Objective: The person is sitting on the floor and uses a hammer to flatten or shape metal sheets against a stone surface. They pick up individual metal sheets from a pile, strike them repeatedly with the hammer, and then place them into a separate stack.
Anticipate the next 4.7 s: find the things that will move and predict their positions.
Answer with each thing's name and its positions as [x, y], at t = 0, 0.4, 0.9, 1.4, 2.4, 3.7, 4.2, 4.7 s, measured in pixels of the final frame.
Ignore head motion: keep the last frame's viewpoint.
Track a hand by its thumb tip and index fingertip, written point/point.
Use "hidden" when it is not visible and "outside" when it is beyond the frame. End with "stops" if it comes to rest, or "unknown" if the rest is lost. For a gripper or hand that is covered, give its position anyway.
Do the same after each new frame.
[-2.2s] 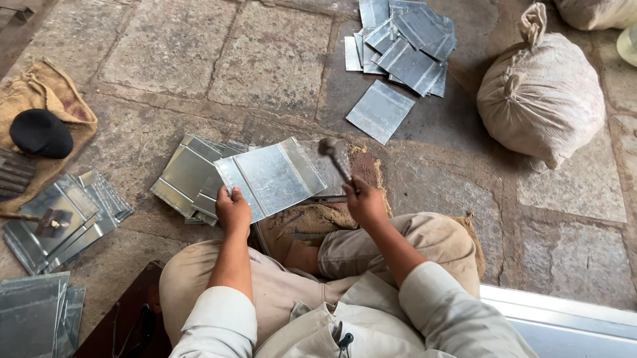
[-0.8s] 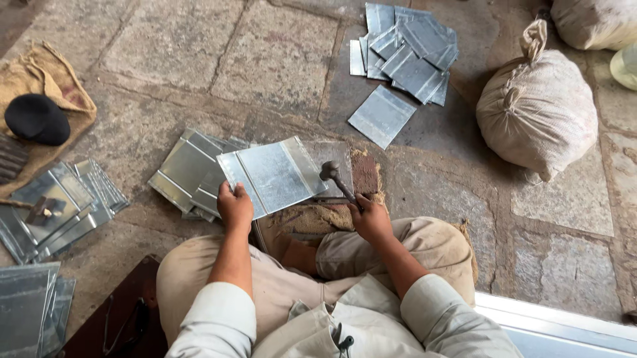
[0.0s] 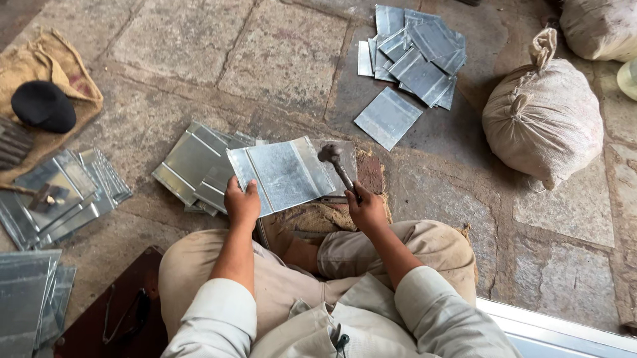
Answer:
ridged galvanized metal sheet: [281, 176] [287, 180] [283, 184] [321, 161] [310, 171] [308, 170] [294, 174] [288, 169]
iron hammer: [340, 172] [338, 166] [354, 179] [379, 193] [379, 193] [374, 191] [379, 195] [530, 206]
left hand: [253, 180]/[244, 175] [258, 182]/[250, 177] [252, 187]/[250, 187] [276, 174]/[274, 173] [271, 189]/[250, 168] [282, 198]/[265, 184] [270, 173]/[254, 183] [267, 172]/[246, 184]
right hand: [349, 192]/[355, 183] [346, 182]/[351, 175] [356, 189]/[356, 193] [372, 199]/[372, 203] [374, 191]/[373, 198] [367, 192]/[368, 196] [371, 198]/[373, 198] [469, 193]/[471, 187]

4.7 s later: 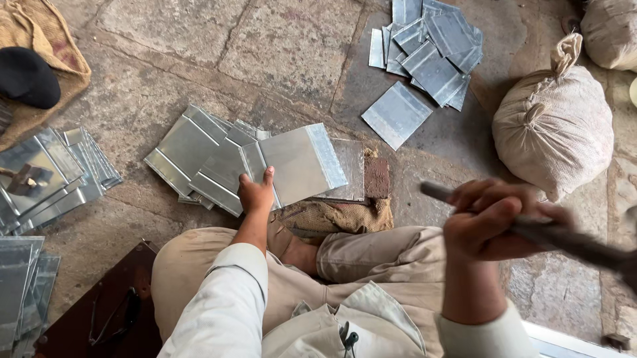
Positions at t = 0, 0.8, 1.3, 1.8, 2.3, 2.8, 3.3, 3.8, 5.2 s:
iron hammer: [562, 239] [344, 203] [480, 225] [429, 172] [408, 150] [356, 175] [352, 194] [486, 220] [366, 191]
right hand: [497, 217]/[500, 211] [354, 216]/[357, 213] [420, 219]/[407, 208] [409, 201]/[396, 199] [398, 185]/[390, 192] [362, 193]/[363, 210] [357, 212]/[357, 216] [442, 227]/[418, 207] [371, 211]/[365, 212]

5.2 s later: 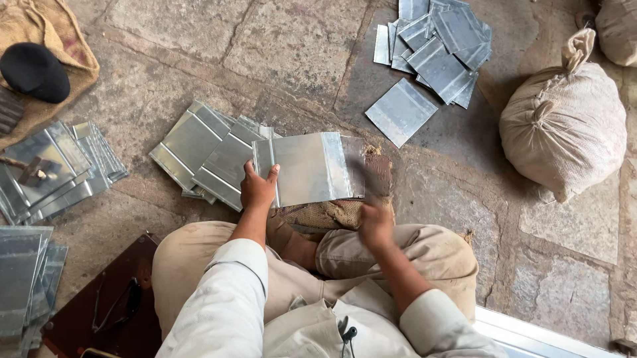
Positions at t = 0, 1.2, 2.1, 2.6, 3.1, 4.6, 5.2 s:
ridged galvanized metal sheet: [303, 170] [303, 176] [301, 176] [303, 177] [302, 176] [306, 178] [305, 184]
iron hammer: [366, 186] [468, 231] [371, 159] [356, 175] [559, 231] [433, 176] [475, 174]
left hand: [279, 168]/[251, 164] [279, 174]/[252, 166] [279, 173]/[250, 163] [280, 175]/[252, 165] [285, 176]/[253, 169] [287, 180]/[253, 160] [284, 182]/[252, 160]
right hand: [372, 205]/[366, 207] [421, 218]/[405, 201] [370, 183]/[375, 194] [372, 195]/[366, 199] [479, 222]/[464, 197] [407, 179]/[394, 183] [436, 188]/[420, 174]

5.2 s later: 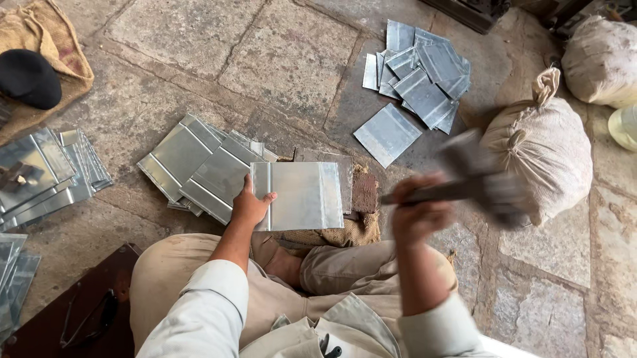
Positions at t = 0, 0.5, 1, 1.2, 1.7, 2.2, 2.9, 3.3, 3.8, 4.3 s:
ridged galvanized metal sheet: [297, 196] [298, 196] [298, 198] [298, 198] [296, 198] [295, 197] [294, 190] [294, 187] stops
iron hammer: [460, 189] [455, 116] [381, 145] [469, 139] [384, 130] [347, 161] [377, 137] [334, 183] [349, 180] [362, 185]
left hand: [276, 193]/[245, 170] [277, 197]/[246, 173] [278, 196]/[240, 174] [277, 197]/[237, 175] [275, 197]/[239, 174] [273, 193]/[240, 172] [270, 186]/[243, 169] stops
right hand: [424, 202]/[409, 188] [434, 171]/[422, 159] [383, 175]/[376, 179] [436, 180]/[427, 159] [383, 165]/[379, 160] [349, 179]/[348, 181] [379, 172]/[373, 172] [344, 193]/[345, 194] [350, 196]/[351, 197] [357, 202]/[353, 205]

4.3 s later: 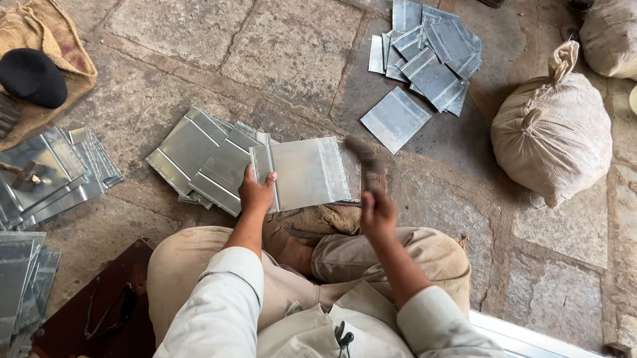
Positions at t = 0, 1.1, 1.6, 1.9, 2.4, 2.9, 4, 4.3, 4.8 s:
ridged galvanized metal sheet: [300, 174] [285, 169] [294, 167] [280, 165] [279, 172] [317, 178] [318, 184] [318, 182] [289, 164]
iron hammer: [369, 174] [347, 194] [375, 198] [388, 208] [383, 207] [385, 211] [384, 208] [387, 203] [503, 198]
left hand: [275, 175]/[251, 165] [261, 167]/[238, 162] [257, 165]/[258, 166] [240, 173]/[244, 174] [251, 168]/[255, 171] [366, 181]/[352, 151] [285, 189]/[272, 178] [279, 178]/[275, 185] [268, 170]/[247, 174]
right hand: [365, 191]/[360, 194] [358, 214]/[360, 212] [378, 211]/[372, 220] [380, 211]/[379, 220] [370, 212]/[373, 218] [372, 217]/[375, 224] [372, 217]/[374, 219] [380, 219]/[378, 217] [429, 210]/[437, 209]

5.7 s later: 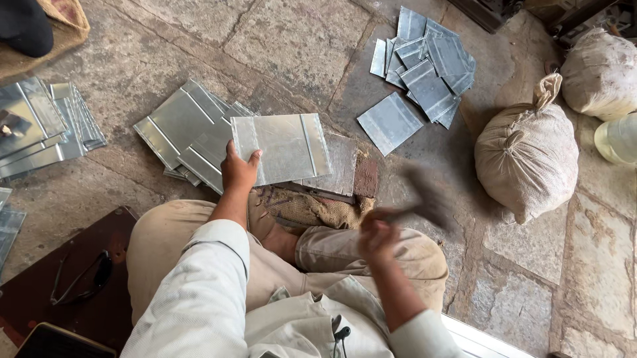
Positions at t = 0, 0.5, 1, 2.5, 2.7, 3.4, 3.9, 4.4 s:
iron hammer: [413, 207] [449, 185] [369, 170] [496, 192] [341, 186] [336, 185] [421, 206] [478, 173]
right hand: [373, 220]/[371, 216] [397, 214]/[390, 212] [368, 204]/[365, 211] [414, 210]/[402, 206] [349, 215]/[352, 220] [348, 212]/[352, 217] [376, 215]/[373, 209] [414, 208]/[402, 206]

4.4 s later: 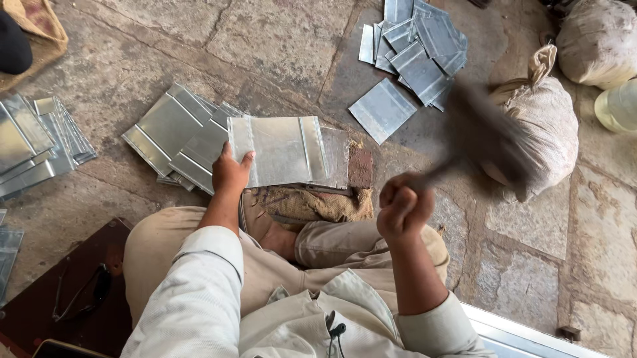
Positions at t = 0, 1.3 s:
iron hammer: [463, 157] [451, 141]
right hand: [401, 197]/[390, 195] [398, 183]/[386, 186]

